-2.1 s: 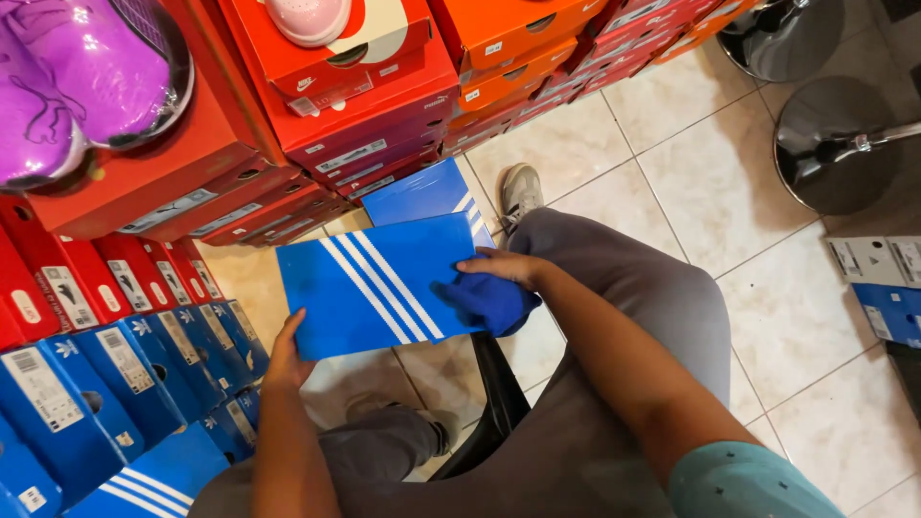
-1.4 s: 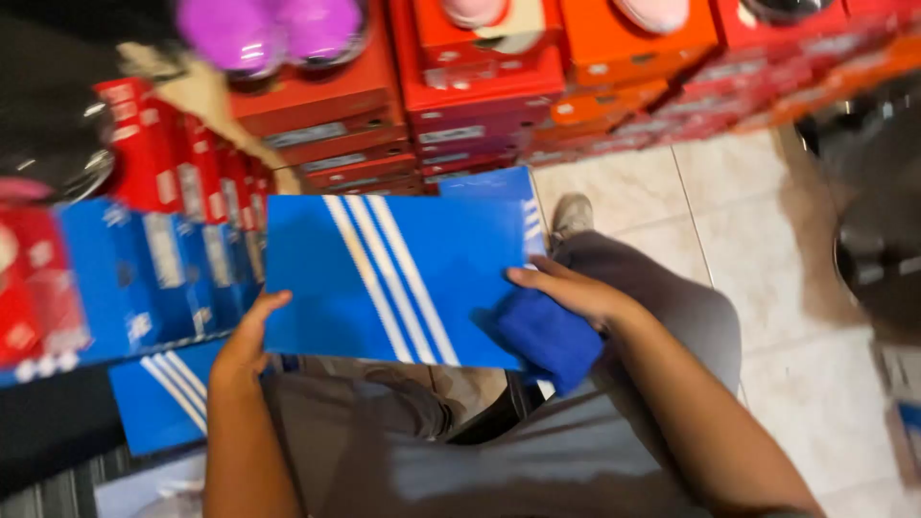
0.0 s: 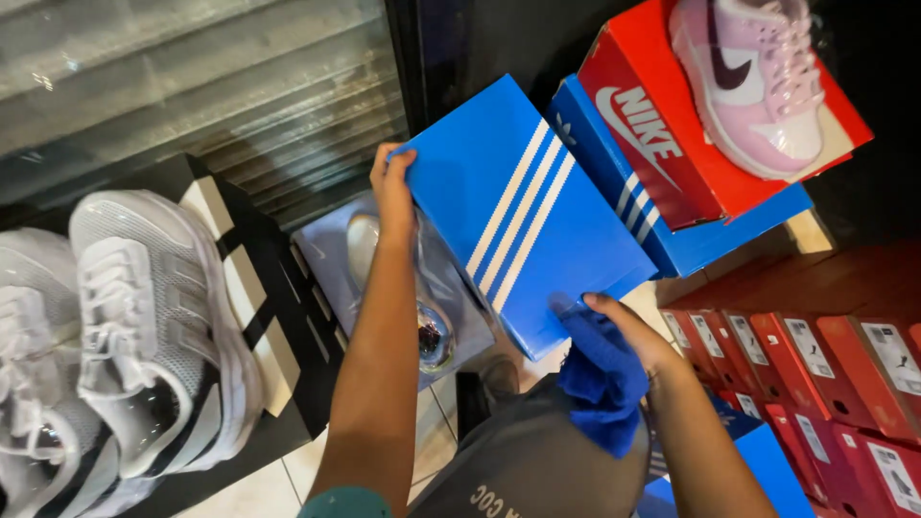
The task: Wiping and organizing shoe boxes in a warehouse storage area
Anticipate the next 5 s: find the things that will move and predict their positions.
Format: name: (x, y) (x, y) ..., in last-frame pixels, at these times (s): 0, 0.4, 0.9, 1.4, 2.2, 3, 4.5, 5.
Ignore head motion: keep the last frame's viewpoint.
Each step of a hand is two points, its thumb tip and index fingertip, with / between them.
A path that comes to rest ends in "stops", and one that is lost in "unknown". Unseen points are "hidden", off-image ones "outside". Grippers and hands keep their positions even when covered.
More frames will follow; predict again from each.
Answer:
blue Adidas shoe box: (521, 216) (517, 227) (510, 230) (503, 219) (474, 200) (474, 200) (474, 200) hidden
blue Adidas shoe box: (748, 468) (748, 468) (748, 468) (748, 468) (687, 472) (621, 453) (670, 397) (536, 205)
blue cleaning cloth: (602, 374) (585, 341) (555, 328) (609, 368) outside outside outside (597, 414)
left hand: (414, 152)/(411, 152) (442, 160)/(430, 157) (458, 184)/(432, 197) (472, 204)/(441, 191) (694, 431)/(707, 415) (629, 402)/(604, 380) (628, 328)/(624, 279) (428, 110)/(420, 121)
right hand: (596, 299)/(594, 311) (576, 300)/(567, 308) (547, 287)/(535, 305) (643, 337)/(633, 336) (709, 504)/outside outside outside (615, 328)/(601, 329)

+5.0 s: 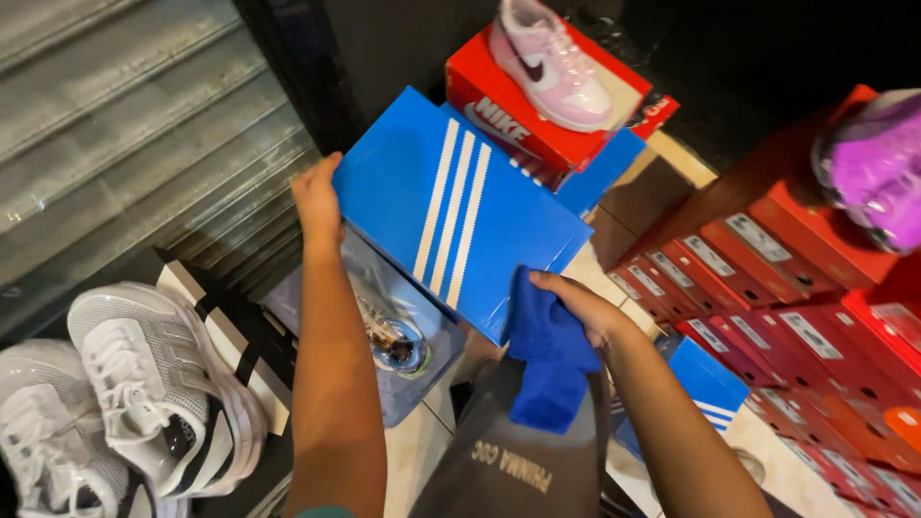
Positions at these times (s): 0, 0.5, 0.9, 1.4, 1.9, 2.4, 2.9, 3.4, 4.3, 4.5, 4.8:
blue Adidas shoe box: (460, 213) (459, 230) (448, 225) (431, 226) (394, 215) stops
blue Adidas shoe box: (699, 388) (699, 388) (699, 388) (699, 388) (699, 388) (699, 388) (675, 411) (617, 372) (600, 366) (596, 368) (597, 355)
blue cleaning cloth: (550, 353) (532, 338) (514, 336) (644, 398) (601, 450) (611, 442) (607, 449) (664, 446) stops
left hand: (343, 158)/(341, 168) (366, 183)/(363, 181) (375, 180)/(358, 197) (401, 207)/(371, 222) (364, 262)/(380, 225) (711, 349)/(728, 338) (691, 383)/(706, 356) (590, 337)/(579, 320) (585, 327)/(575, 315) (583, 326)/(572, 317) (594, 307)/(576, 308)
right hand: (535, 276)/(536, 288) (514, 287)/(520, 298) (505, 280)/(508, 292) (654, 340)/(649, 337) (622, 438)/(628, 431) (663, 446)/(633, 482) (638, 449)/(635, 464) (697, 426)/(672, 426) (703, 415)/(668, 415) (695, 409)/(664, 404) (692, 404)/(676, 403)

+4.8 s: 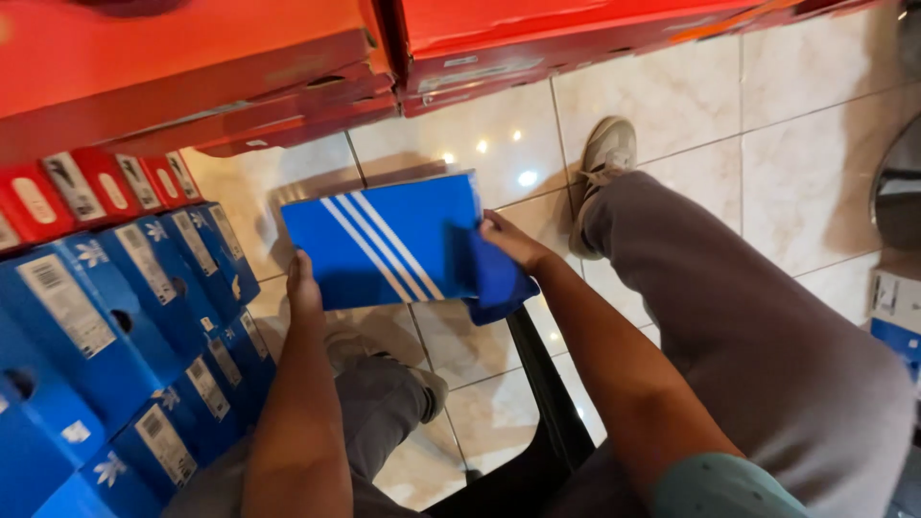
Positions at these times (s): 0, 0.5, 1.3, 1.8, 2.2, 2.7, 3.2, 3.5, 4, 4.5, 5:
blue Adidas shoe box: (383, 243) (447, 262) (22, 454) (37, 418) (7, 393) outside outside stops
blue cleaning cloth: (498, 279) (603, 418) outside outside outside outside outside (658, 169) (656, 42) (764, 229) outside
left hand: (303, 248)/(303, 248) (291, 315)/(259, 301) outside outside outside outside outside (539, 496)/(523, 332) outside (794, 101)/outside outside
right hand: (481, 224)/(478, 211) (582, 363)/(574, 311) outside outside/(145, 502) outside/(135, 491) outside outside (740, 196)/(698, 142) outside outside/(855, 161) outside

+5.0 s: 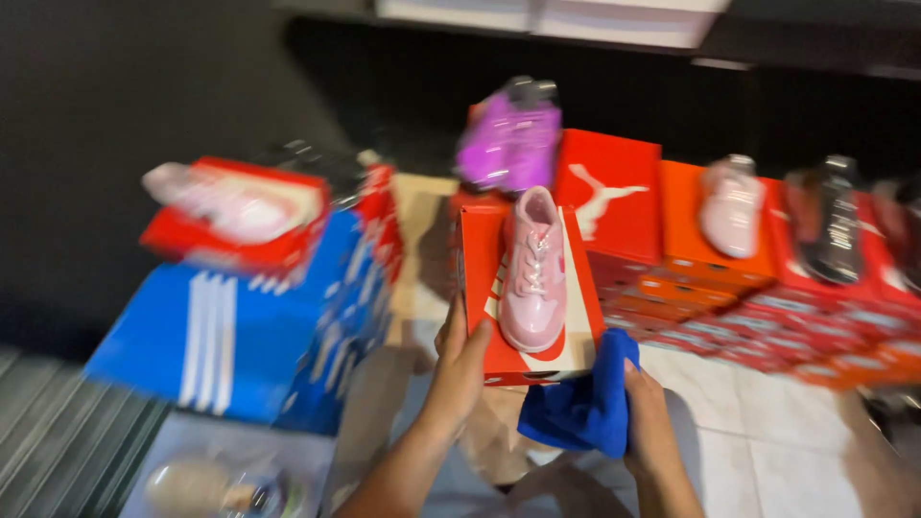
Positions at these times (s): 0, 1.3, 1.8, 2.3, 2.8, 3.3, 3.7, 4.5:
blue cleaning cloth: (583, 400) (310, 351) (438, 331) (351, 153) (273, 195) (553, 364) (551, 390) (555, 375)
small red Nike shoe box: (527, 292) (198, 353) (188, 343) stops
small all-pink sneaker: (534, 270) (170, 338) (161, 329) stops
pink and white Nike sneaker with dark swoosh: (219, 201) (219, 201) (219, 201) (230, 202) (244, 195) (520, 328) (510, 335) (493, 401)
left hand: (485, 329)/(474, 285) (253, 407)/(192, 411) (282, 376)/(213, 362) (207, 166)/(171, 198) (201, 189)/(194, 182) (499, 368)/(497, 321) (493, 394)/(486, 342) (486, 470)/(489, 399)
right hand: (629, 367)/(602, 370) (299, 299)/(308, 313) (438, 287)/(427, 276) (360, 149)/(373, 133) (288, 203)/(295, 177) (521, 353)/(543, 309) (542, 394)/(582, 339) (556, 377)/(549, 335)

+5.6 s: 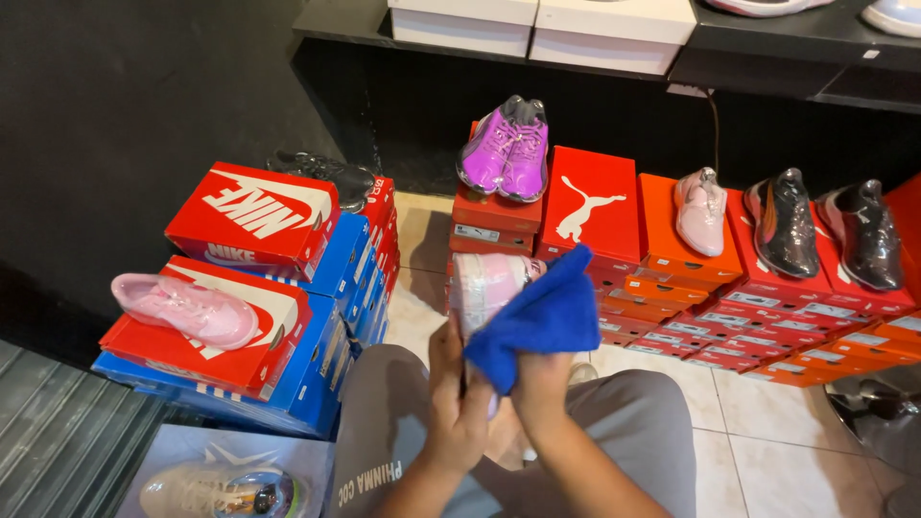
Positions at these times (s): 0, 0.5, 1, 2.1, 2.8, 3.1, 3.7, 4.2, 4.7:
blue cleaning cloth: (538, 317) (516, 315) (479, 351) (421, 404) (495, 355) (472, 373) (495, 384) (541, 359) (518, 382)
pink and white Nike sneaker with dark swoosh: (489, 309) (475, 316) (438, 303) (424, 320) (464, 328) (444, 318) (500, 308) (492, 330) (453, 326)
left hand: (487, 373)/(458, 310) (464, 355)/(452, 306) (434, 346)/(402, 298) (447, 399)/(456, 361) (442, 342)/(429, 307) (415, 334)/(415, 300) (497, 385)/(467, 316) (459, 354)/(445, 304) (436, 372)/(434, 307)
right hand: (493, 356)/(490, 319) (499, 327)/(498, 281) (450, 386)/(452, 331) (422, 426)/(441, 342) (481, 399)/(475, 356) (458, 424)/(462, 368) (471, 429)/(470, 370) (535, 368)/(508, 335) (502, 431)/(484, 408)

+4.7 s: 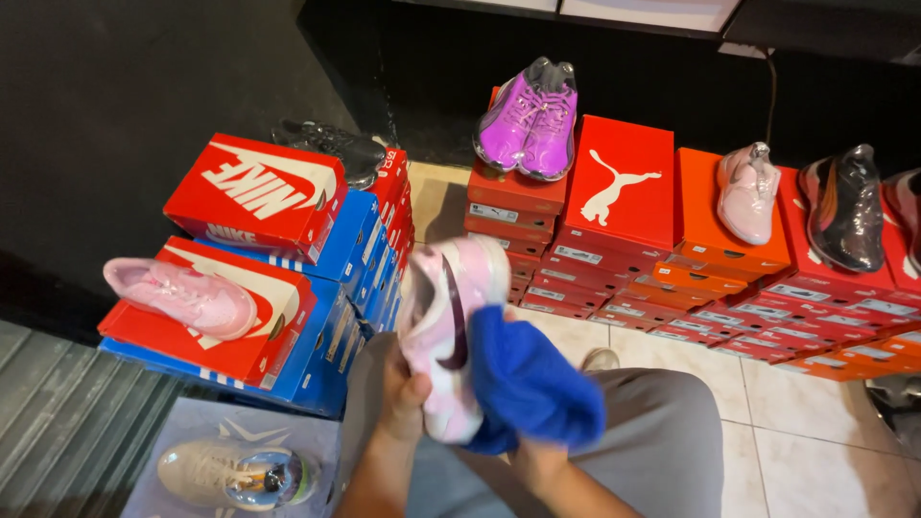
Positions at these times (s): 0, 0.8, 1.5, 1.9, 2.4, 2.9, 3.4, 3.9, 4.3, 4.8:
blue cleaning cloth: (527, 383) (596, 273) (494, 383) (507, 400) (614, 319) (591, 306) (612, 318) (646, 302) (632, 278) (607, 274)
pink and white Nike sneaker with dark swoosh: (452, 334) (518, 355) (486, 286) (515, 297) (501, 316) (555, 320) (591, 319) (628, 264) (635, 177) (636, 171)
left hand: (434, 379)/(437, 302) (488, 350)/(486, 317) (440, 331)/(451, 298) (470, 341)/(461, 301) (475, 335)/(456, 295) (528, 358)/(493, 310) (561, 347)/(526, 296) (622, 277)/(594, 238) (641, 187)/(615, 163) (583, 217)/(576, 196)
right hand: (507, 435)/(489, 408) (578, 314)/(574, 301) (494, 421)/(497, 360) (508, 401)/(511, 353) (619, 342)/(630, 317) (573, 347)/(558, 333) (633, 299)/(605, 290) (670, 280)/(640, 277) (675, 263)/(645, 256) (636, 261)/(615, 259)

